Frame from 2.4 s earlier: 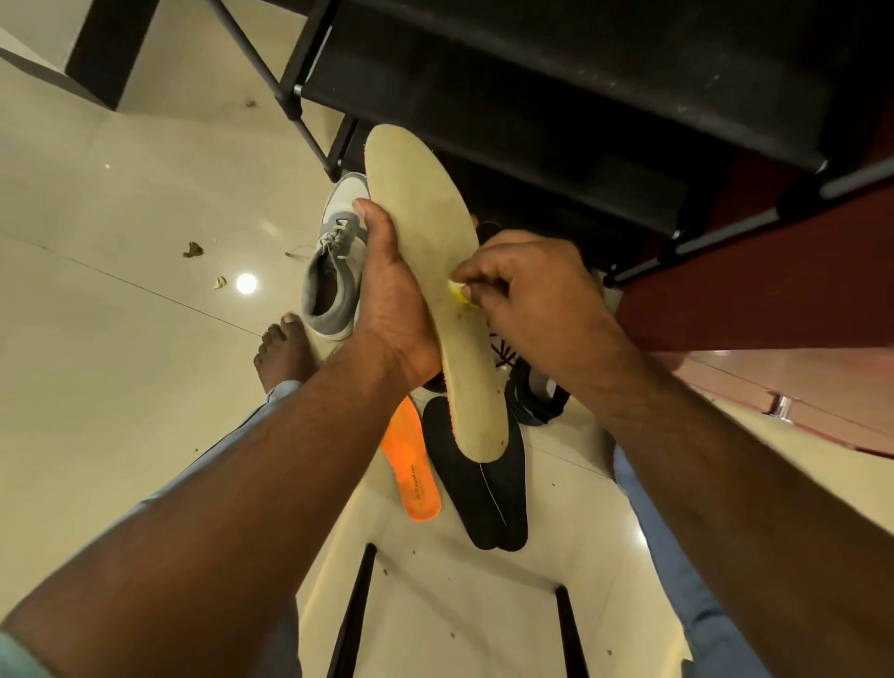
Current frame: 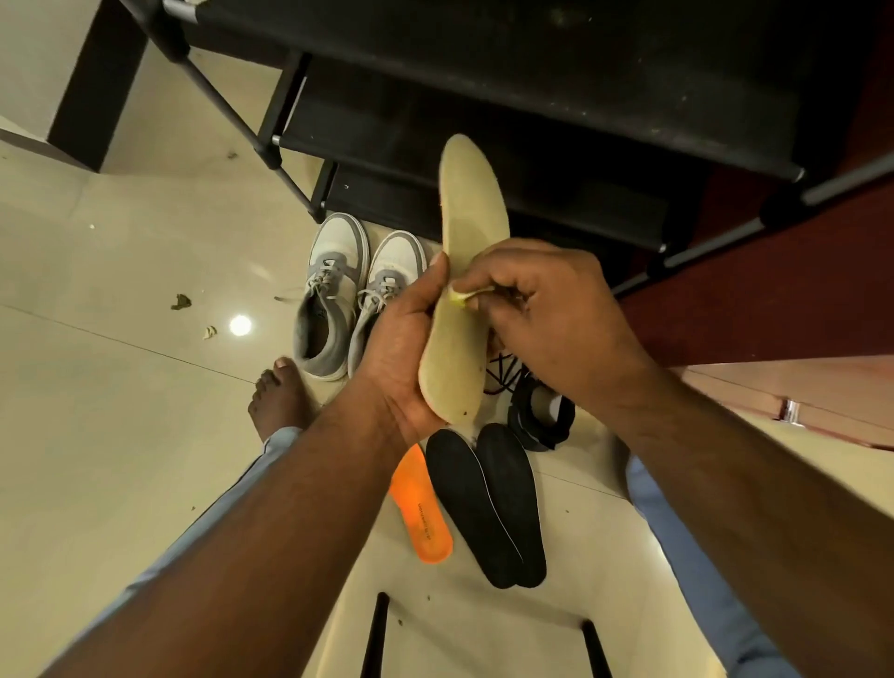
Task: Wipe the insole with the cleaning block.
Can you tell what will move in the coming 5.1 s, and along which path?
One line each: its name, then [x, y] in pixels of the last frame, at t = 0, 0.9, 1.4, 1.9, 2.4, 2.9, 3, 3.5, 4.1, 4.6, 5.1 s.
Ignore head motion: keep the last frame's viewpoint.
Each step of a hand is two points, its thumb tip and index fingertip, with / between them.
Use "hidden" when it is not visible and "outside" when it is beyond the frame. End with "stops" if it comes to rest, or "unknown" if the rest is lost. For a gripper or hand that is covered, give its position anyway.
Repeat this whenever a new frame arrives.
orange insole with beige underside: [465, 280] [429, 260] [432, 267] [420, 265] [445, 260] [457, 271] [462, 284] [444, 278] [434, 290] [417, 271] [351, 310]
yellow cleaning block: [462, 294] [457, 331] [481, 282] [494, 281] [506, 258] [453, 358] [483, 273] [435, 399] [453, 346] [455, 344] [413, 497]
left hand: [449, 257]/[477, 281] [398, 247]/[463, 247] [404, 249]/[466, 252] [388, 250]/[445, 252] [422, 248]/[474, 249] [436, 259]/[499, 268] [443, 262]/[498, 271] [428, 265]/[490, 281] [412, 263]/[481, 273] [389, 255]/[457, 256] [354, 328]/[394, 315]
right hand: [474, 294]/[456, 284] [459, 331]/[450, 321] [477, 284]/[474, 265] [493, 283]/[480, 259] [505, 256]/[499, 232] [459, 352]/[441, 330] [483, 276]/[475, 253] [442, 393]/[419, 378] [455, 351]/[439, 334] [446, 340]/[435, 326] [410, 488]/[394, 475]

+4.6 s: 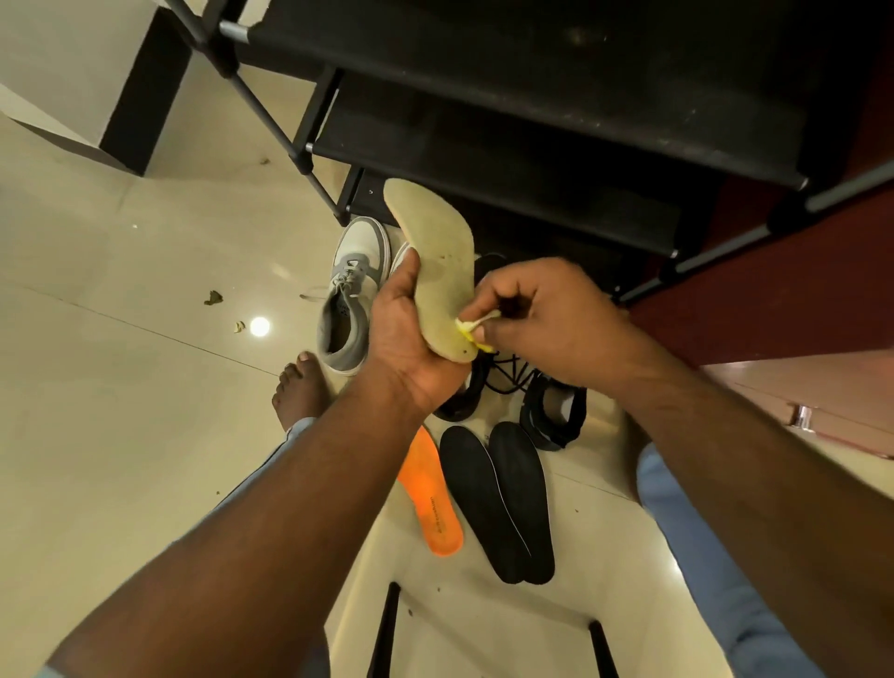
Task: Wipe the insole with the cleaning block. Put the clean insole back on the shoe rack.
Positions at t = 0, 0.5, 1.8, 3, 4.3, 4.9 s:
orange insole with beige underside: [440, 268] [386, 293] [351, 419] [352, 454] hidden hidden
yellow cleaning block: [474, 334] [436, 457] [409, 508] [413, 445] outside outside
left hand: [415, 252]/[477, 255] [386, 312]/[419, 305] [351, 423]/[364, 400] [265, 396]/[266, 411] outside outside
right hand: [465, 330]/[456, 317] [434, 451]/[422, 435] [419, 509]/[407, 499] [417, 452]/[412, 442] outside outside

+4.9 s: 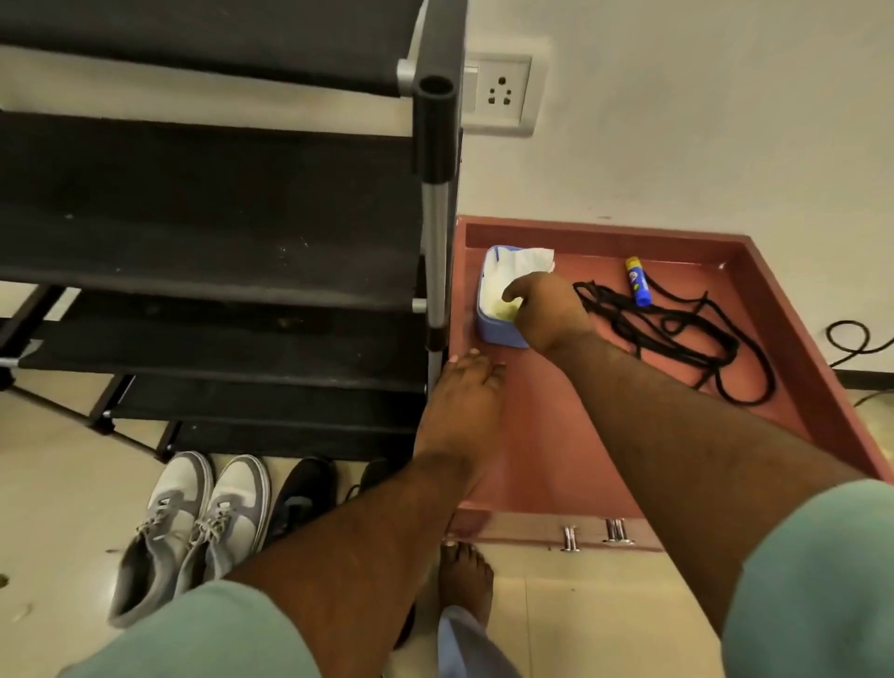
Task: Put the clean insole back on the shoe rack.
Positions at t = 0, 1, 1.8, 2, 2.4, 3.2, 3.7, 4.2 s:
black insole: outside outside outside outside outside [267, 383] [279, 366] [291, 349]
black insole: outside outside outside outside [288, 657] [352, 386] [361, 368] [368, 351]
left hand: [496, 393]/[499, 347] outside outside/[287, 671] [296, 667]/[280, 665] outside/[194, 635] [228, 339]/[232, 315] unknown
right hand: [533, 309]/[508, 294] outside outside outside [278, 615]/[281, 636] [362, 332]/[369, 307] unknown

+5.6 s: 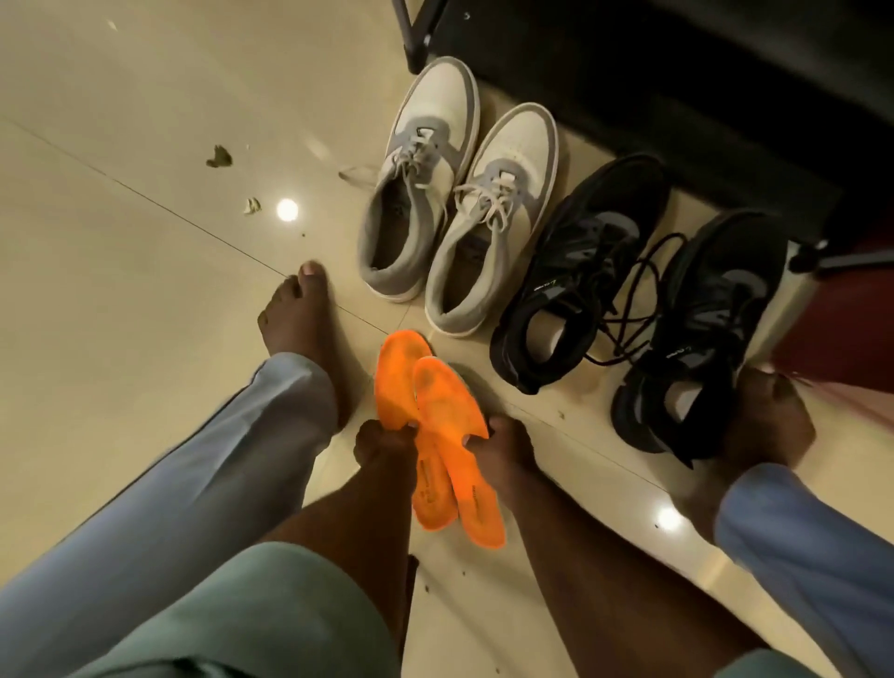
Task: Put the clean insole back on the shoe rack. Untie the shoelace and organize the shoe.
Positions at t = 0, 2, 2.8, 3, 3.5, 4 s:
orange insole with beige underside: [402, 412] outside hidden hidden hidden hidden
black lace-up sneaker: [703, 333] [703, 333] [703, 333] [703, 333] [679, 334] outside
left hand: [310, 268]/[311, 291] [319, 259]/[318, 269] [651, 444]/[660, 403] [661, 433]/[667, 388] [649, 395]/[643, 372] unknown

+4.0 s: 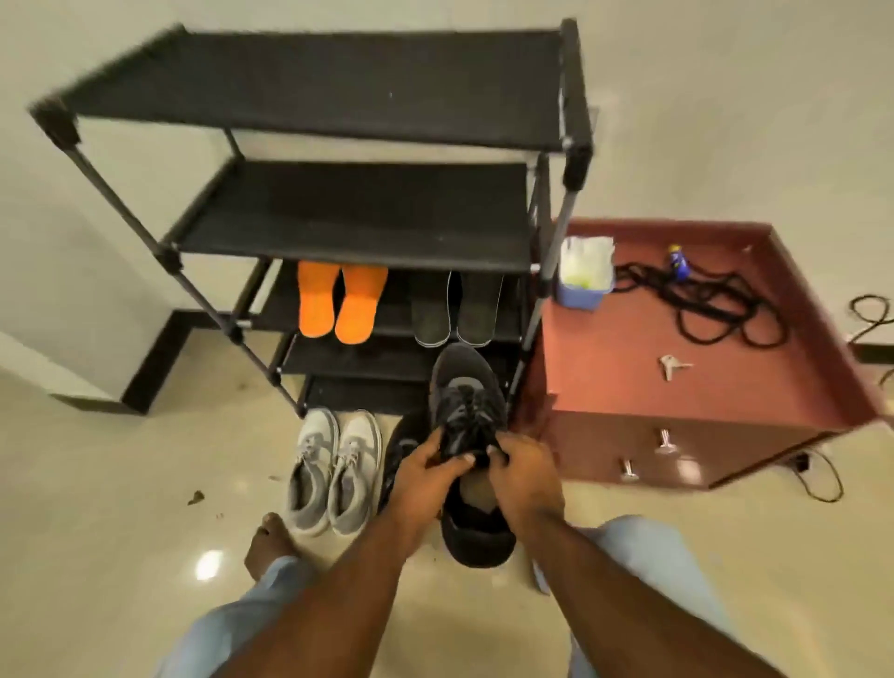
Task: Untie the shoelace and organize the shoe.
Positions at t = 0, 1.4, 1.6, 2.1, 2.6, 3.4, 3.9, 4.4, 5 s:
black lace-up sneaker: [471, 450] [606, 392] [610, 391] [603, 393] [607, 392] [602, 396] stops
left hand: [472, 462]/[463, 438] [587, 366]/[584, 363] [570, 361]/[564, 338] [503, 367]/[469, 351] [559, 375]/[573, 375] [590, 339]/[592, 331] [580, 341]/[595, 344] [587, 345]/[596, 334] [589, 336]/[595, 342]
right hand: [493, 444]/[494, 430] [651, 353]/[658, 350] [675, 348]/[695, 339] [714, 362]/[715, 347] [667, 379]/[647, 372] [619, 347]/[605, 343] [620, 344]/[614, 347] [614, 346]/[600, 338] [613, 343]/[609, 347]

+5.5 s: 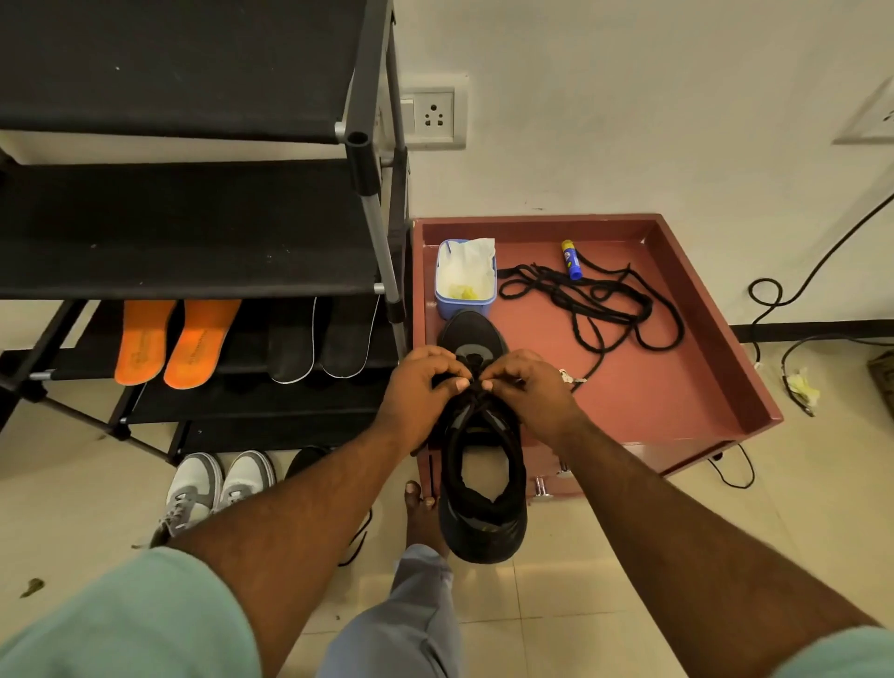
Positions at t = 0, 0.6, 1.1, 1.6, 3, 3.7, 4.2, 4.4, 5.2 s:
left hand: [462, 383]/[471, 374] [458, 376]/[462, 381] [465, 382]/[474, 377] [456, 370]/[463, 365] [454, 387]/[460, 376] [454, 405]/[463, 395] [461, 398]/[471, 395] [441, 386]/[451, 390] [429, 383]/[442, 379]
right hand: [486, 384]/[479, 379] [497, 376]/[491, 380] [489, 383]/[485, 380] [493, 380]/[496, 366] [485, 389]/[481, 388] [483, 407]/[478, 393] [483, 399]/[477, 399] [496, 387]/[483, 387] [487, 394]/[480, 386]

